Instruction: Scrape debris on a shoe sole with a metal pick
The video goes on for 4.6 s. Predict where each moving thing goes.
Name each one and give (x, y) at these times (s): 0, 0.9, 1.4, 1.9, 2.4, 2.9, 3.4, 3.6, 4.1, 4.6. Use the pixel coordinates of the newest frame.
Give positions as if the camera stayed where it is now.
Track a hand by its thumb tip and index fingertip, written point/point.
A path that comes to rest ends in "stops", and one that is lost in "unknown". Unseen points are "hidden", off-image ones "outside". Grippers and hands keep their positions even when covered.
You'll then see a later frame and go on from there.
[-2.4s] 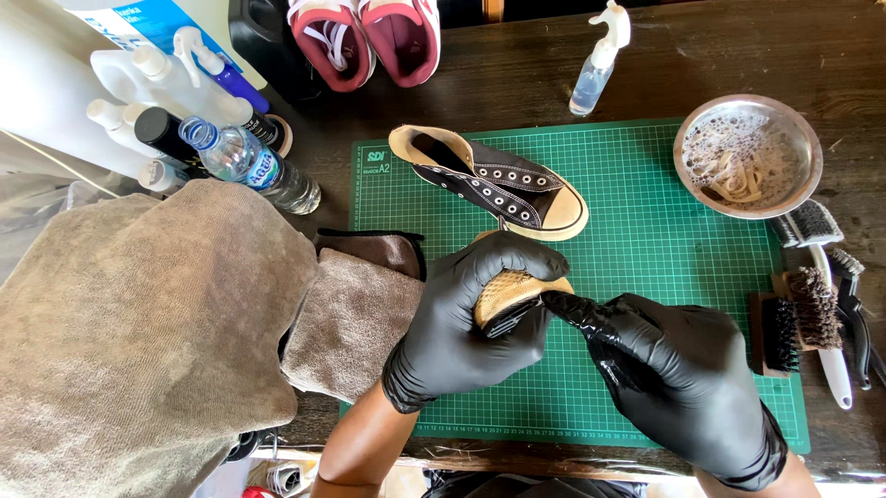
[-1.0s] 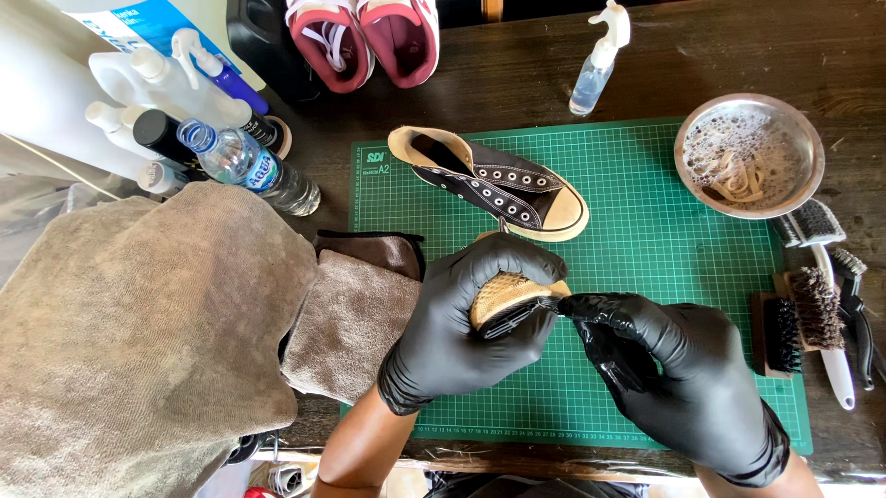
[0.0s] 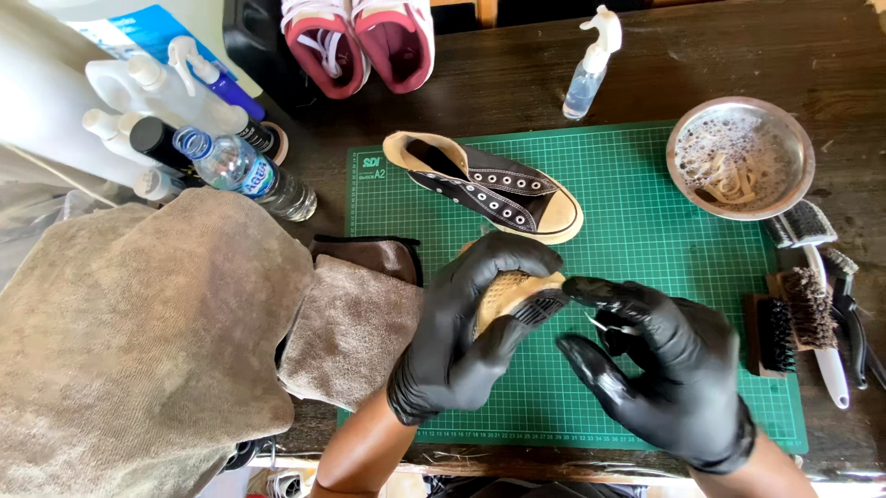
black high-top sneaker: (515, 297) (551, 335) (546, 323) (539, 314) (536, 312) (534, 306) (519, 309) stops
thin metal pick: (598, 324) (592, 349) (625, 314) (599, 338) (615, 323) (567, 323) (557, 316) stops
left hand: (522, 310)/(549, 277) (570, 358)/(587, 293) (557, 343)/(574, 289) (552, 334)/(561, 281) (554, 320)/(566, 285) (517, 312)/(547, 272) (549, 312)/(549, 282) (557, 307)/(549, 282) stops
right hand: (561, 344)/(585, 287) (573, 342)/(606, 322) (607, 310)/(608, 288) (582, 325)/(596, 294) (593, 332)/(607, 316) (599, 340)/(589, 309) (585, 337)/(581, 315) stops

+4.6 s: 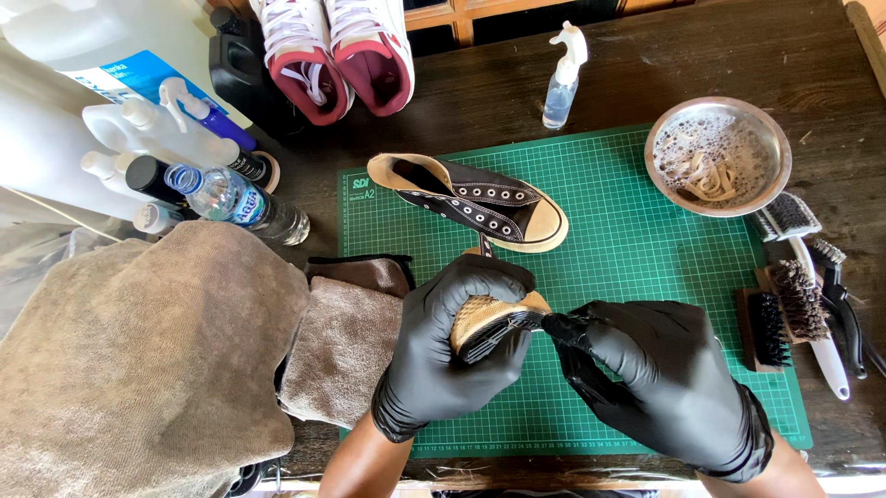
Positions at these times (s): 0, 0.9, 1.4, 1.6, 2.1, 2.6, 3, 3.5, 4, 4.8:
black high-top sneaker: (491, 324) (486, 325) (477, 326) (476, 326) (477, 326) (475, 325) (490, 329) (521, 345) (508, 332) (444, 301)
thin metal pick: (536, 329) (542, 327) (547, 325) (550, 324) (553, 324) (557, 326) (586, 343) (577, 358) (603, 318) (539, 296)
left hand: (533, 317)/(520, 297) (529, 323)/(516, 296) (526, 327)/(511, 307) (525, 329)/(511, 305) (525, 329)/(508, 305) (509, 337)/(507, 298) (492, 349)/(521, 292) (527, 380)/(547, 313) (499, 352)/(533, 309) (436, 257)/(437, 243)
right hand: (560, 350)/(558, 327) (568, 344)/(565, 333) (574, 348)/(568, 323) (577, 343)/(566, 321) (582, 356)/(576, 323) (581, 358)/(578, 317) (565, 319)/(576, 317) (564, 341)/(586, 309) (594, 347)/(607, 311) (581, 315)/(551, 294)

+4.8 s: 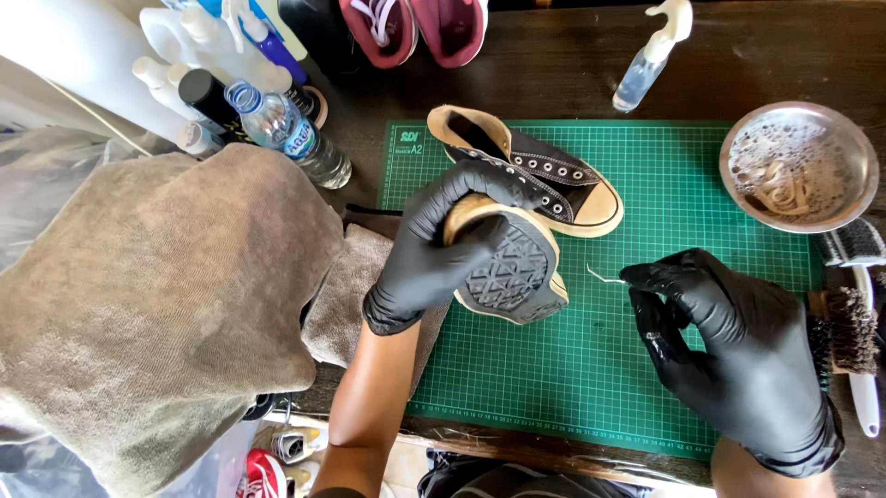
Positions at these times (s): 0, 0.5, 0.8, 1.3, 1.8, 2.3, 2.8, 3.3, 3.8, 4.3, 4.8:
black high-top sneaker: (509, 266) (495, 256) (516, 261) (514, 262) (499, 254) (501, 251) (512, 249) (500, 243) (493, 234) stops
thin metal pick: (606, 278) (584, 267) (555, 244) (557, 246) (572, 249) (546, 269) (557, 271) (523, 289) (527, 285) (518, 294) (518, 285)
left hand: (508, 218)/(514, 203) (482, 190)/(492, 187) (507, 204)/(521, 202) (506, 211)/(517, 204) (487, 190)/(497, 182) (488, 180)/(502, 177) (503, 185)/(517, 180) (472, 164)/(490, 168) (461, 160)/(478, 158) (450, 157)/(456, 148) (455, 159)/(469, 157)
right hand: (647, 305)/(623, 277) (622, 287)/(599, 259) (600, 274)/(578, 255) (600, 273)/(581, 257) (616, 280)/(596, 256) (574, 287)/(563, 293) (578, 279)/(570, 287) (557, 306)/(548, 305) (558, 303)/(546, 294) (548, 311)/(550, 324) (551, 307)/(546, 304)

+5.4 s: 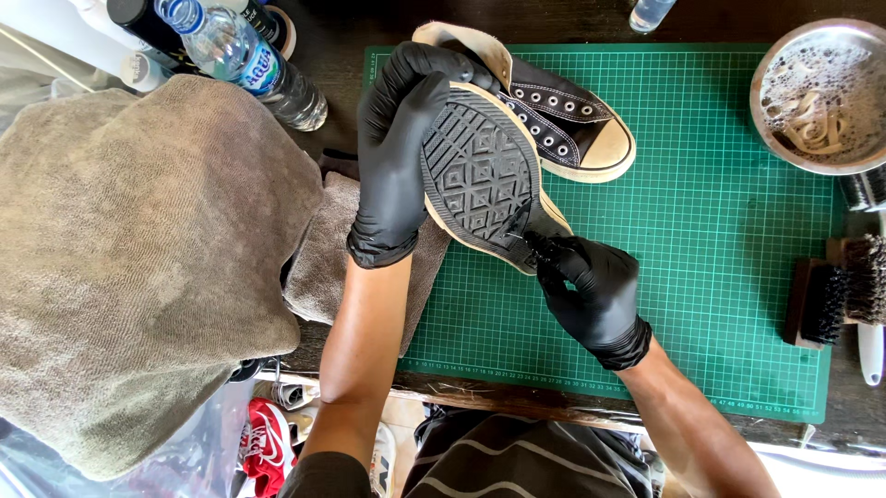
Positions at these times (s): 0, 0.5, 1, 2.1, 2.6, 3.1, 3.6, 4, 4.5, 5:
black high-top sneaker: (487, 177) (484, 179) (484, 179) (509, 192) (509, 186) (509, 189) (487, 187) (496, 185) stops
thin metal pick: (516, 235) (515, 241) (517, 242) (571, 247) (543, 273) (564, 299) (567, 323) (518, 255) stops
left hand: (442, 83)/(455, 72) (443, 79)/(462, 79) (446, 79)/(464, 82) (483, 104)/(503, 102) (474, 102)/(485, 92) (476, 98)/(502, 96) (449, 87)/(479, 92) (455, 84)/(487, 93) (457, 89)/(484, 89) (459, 91)/(480, 100)
right hand: (552, 257)/(550, 268) (549, 261)/(547, 270) (550, 261)/(549, 274) (557, 248)/(561, 241) (536, 256)/(553, 259) (541, 280)/(540, 286) (549, 292)/(580, 245) (556, 264)/(536, 256) stops

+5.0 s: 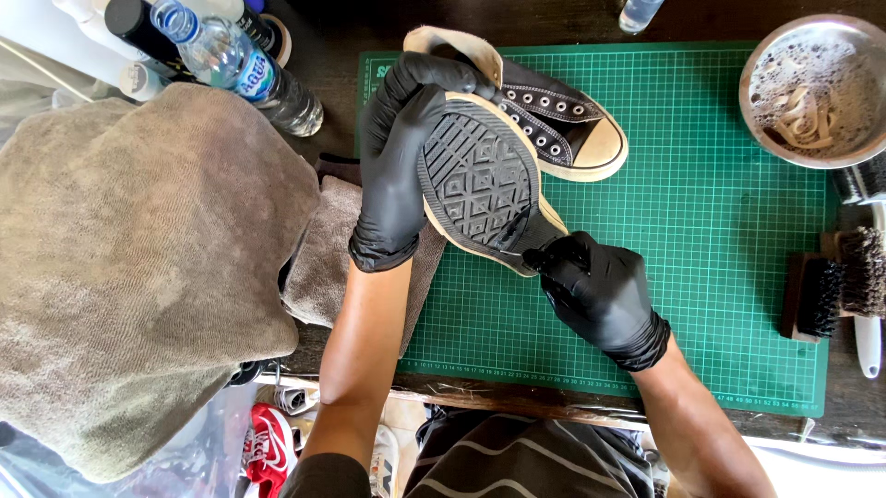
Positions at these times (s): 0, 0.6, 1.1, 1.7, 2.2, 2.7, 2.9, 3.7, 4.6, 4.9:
black high-top sneaker: (485, 183) (485, 185) (484, 184) (485, 184) (483, 183) (480, 180) (480, 183) (481, 182) (455, 240) (455, 239)
thin metal pick: (514, 253) (515, 255) (513, 253) (518, 257) (533, 242) (529, 246) (535, 243) (533, 245) (569, 272) (561, 273)
left hand: (443, 93)/(465, 101) (443, 89)/(467, 93) (445, 90)/(468, 91) (437, 101)/(431, 71) (436, 85)/(461, 81) (438, 87)/(459, 87) (432, 87)/(454, 84) (435, 89)/(460, 79) (350, 173)/(358, 163) (342, 179)/(353, 171)
right hand: (553, 264)/(533, 256) (553, 268)/(540, 261) (550, 264)/(538, 257) (555, 269)/(535, 254) (568, 249)/(547, 235) (564, 255)/(545, 240) (566, 253)/(555, 241) (571, 257)/(549, 239) (591, 283)/(584, 281) (582, 286)/(580, 284)

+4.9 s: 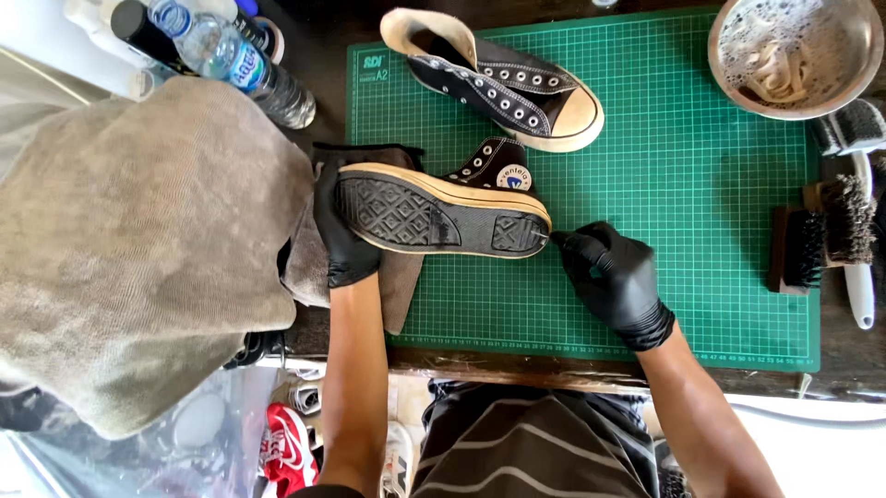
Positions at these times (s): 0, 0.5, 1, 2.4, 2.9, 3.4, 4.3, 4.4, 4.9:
thin metal pick: (543, 235) (534, 226) (540, 223) (543, 214) (540, 208) (545, 244) (553, 235) (552, 234) (546, 240)
left hand: (332, 161)/(341, 154) (347, 178)/(361, 178) (348, 179)/(362, 179) (341, 167)/(353, 164) (345, 161)/(358, 156) (339, 171)/(349, 162) (331, 177)/(344, 166) stops
right hand: (564, 247)/(560, 244) (559, 239)/(556, 243) (563, 241)/(557, 237) (566, 231)/(565, 233) (567, 220)/(562, 222) (567, 262)/(560, 262) (576, 256)/(559, 246) (574, 255)/(559, 245) (568, 264)/(551, 252)

